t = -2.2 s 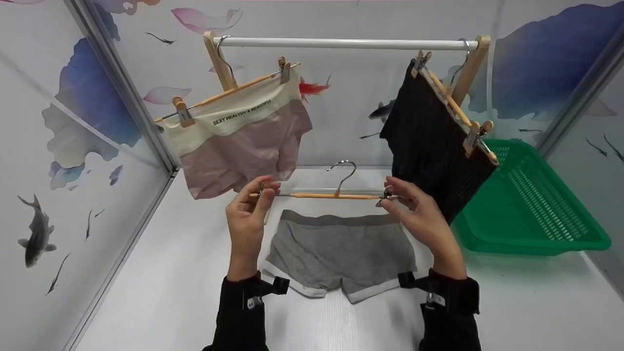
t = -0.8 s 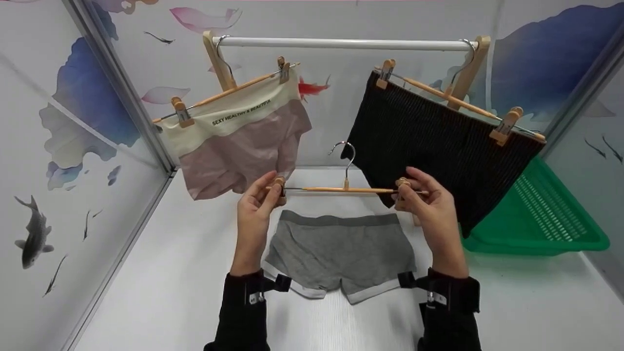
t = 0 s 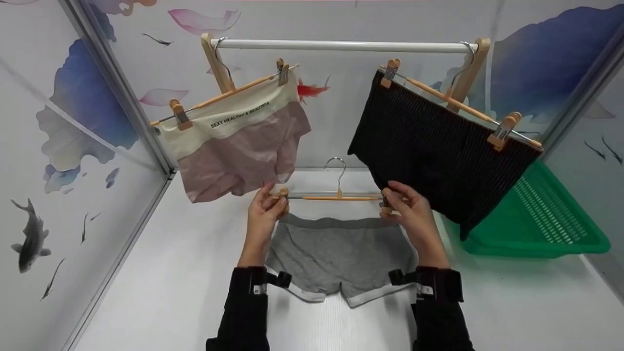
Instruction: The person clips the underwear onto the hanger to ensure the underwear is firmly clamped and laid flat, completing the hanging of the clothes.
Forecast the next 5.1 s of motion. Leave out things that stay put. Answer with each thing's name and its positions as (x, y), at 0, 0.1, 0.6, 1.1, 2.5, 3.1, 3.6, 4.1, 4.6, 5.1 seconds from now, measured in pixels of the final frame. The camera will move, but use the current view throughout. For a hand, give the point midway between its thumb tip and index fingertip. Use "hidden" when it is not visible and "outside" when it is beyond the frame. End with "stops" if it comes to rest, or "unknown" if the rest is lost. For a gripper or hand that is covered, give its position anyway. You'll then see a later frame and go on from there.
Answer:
wooden clip hanger: (337, 198) (337, 199) (335, 203) (338, 206) stops
left hand: (286, 193) (286, 195) (288, 202) (295, 207) (300, 213) (300, 213) (300, 210) (308, 209) (299, 213) (292, 220)
right hand: (391, 189) (391, 191) (387, 199) (388, 203) (387, 208) (389, 210) (380, 209) (356, 209) (327, 206) (302, 208)

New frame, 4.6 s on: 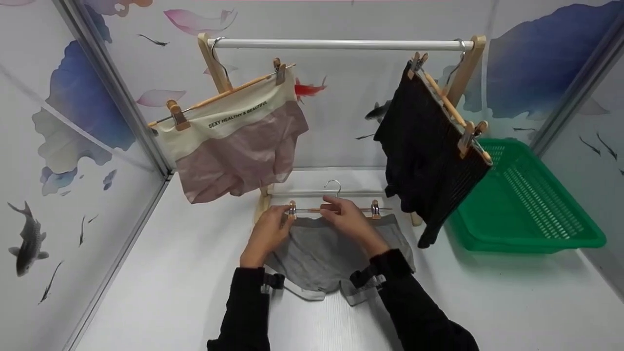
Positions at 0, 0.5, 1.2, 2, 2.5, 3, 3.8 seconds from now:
left hand: (298, 212) (291, 219) (291, 225) (292, 224) (296, 223) (295, 219) (292, 220)
right hand: (326, 205) (300, 207) (301, 215) (303, 216) (299, 218) (296, 211) (298, 206)

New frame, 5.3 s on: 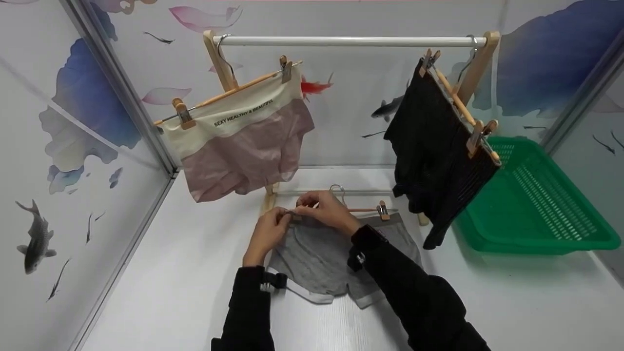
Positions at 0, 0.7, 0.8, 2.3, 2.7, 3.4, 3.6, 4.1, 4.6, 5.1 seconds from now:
wooden clip hanger: (346, 210) (347, 212) (347, 212) (329, 213) (341, 213) stops
gray underwear: (336, 254) (339, 256) (339, 256) (356, 259) (363, 258) stops
left hand: (296, 217) (295, 220) (295, 220) (382, 200) (385, 206) stops
right hand: (301, 210) (307, 214) (307, 215) (397, 211) (400, 215) (400, 220) (399, 221) (390, 224) (395, 221) (395, 219)

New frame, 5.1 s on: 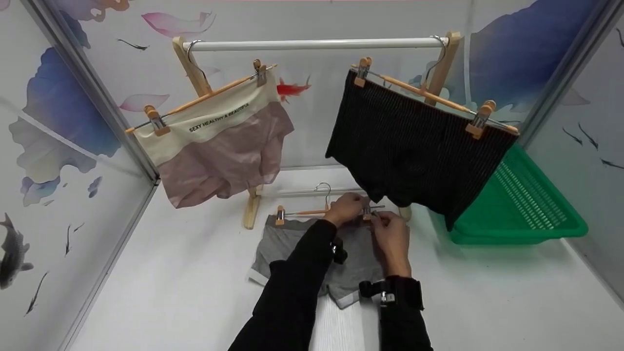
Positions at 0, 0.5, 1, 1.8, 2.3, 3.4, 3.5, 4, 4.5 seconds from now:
gray underwear: (349, 258) (348, 264) (348, 264) (350, 267) (348, 258) (347, 256) (347, 256) (335, 255) (331, 255)
left hand: (371, 205) (373, 200) (370, 194) (372, 198) (373, 200) (367, 206) (366, 206) (344, 200) (330, 208)
right hand: (377, 216) (377, 217) (378, 213) (385, 208) (386, 209) (379, 205) (375, 205) (362, 206) (352, 215)

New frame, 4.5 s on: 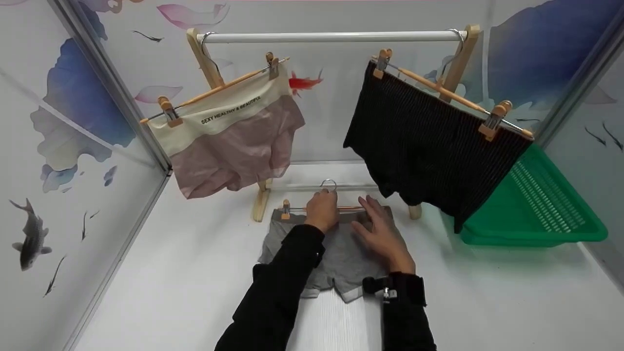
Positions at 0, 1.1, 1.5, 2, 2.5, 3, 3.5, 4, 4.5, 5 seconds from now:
wooden clip hanger: (333, 208) (331, 210) (325, 206) (330, 195) (342, 178) (352, 171) (355, 168) (363, 156) (364, 150) (359, 136)
gray underwear: (338, 251) (335, 252) (331, 250) (332, 239) (350, 225) (362, 225) (365, 223) (363, 209) (357, 199) (349, 193)
left hand: (339, 204) (331, 210) (328, 207) (331, 191) (342, 177) (350, 169) (355, 162) (356, 151) (359, 143) (361, 125)
right hand: (360, 211) (357, 222) (359, 204) (379, 192) (398, 190) (391, 189) (393, 185) (396, 179) (385, 182) (366, 173)

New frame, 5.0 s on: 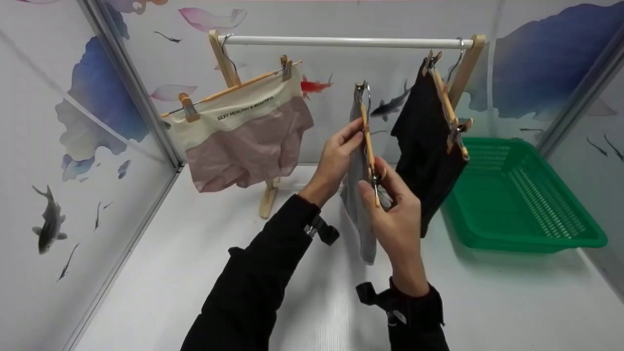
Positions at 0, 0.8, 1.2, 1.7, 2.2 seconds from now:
wooden clip hanger: (368, 137) (359, 91) (349, 92) (346, 95) hidden
gray underwear: (356, 190) (346, 159) (341, 162) (338, 165) hidden
left hand: (369, 127) (361, 83) (350, 89) (349, 92) unknown
right hand: (374, 171) (366, 120) (355, 119) (353, 119) unknown

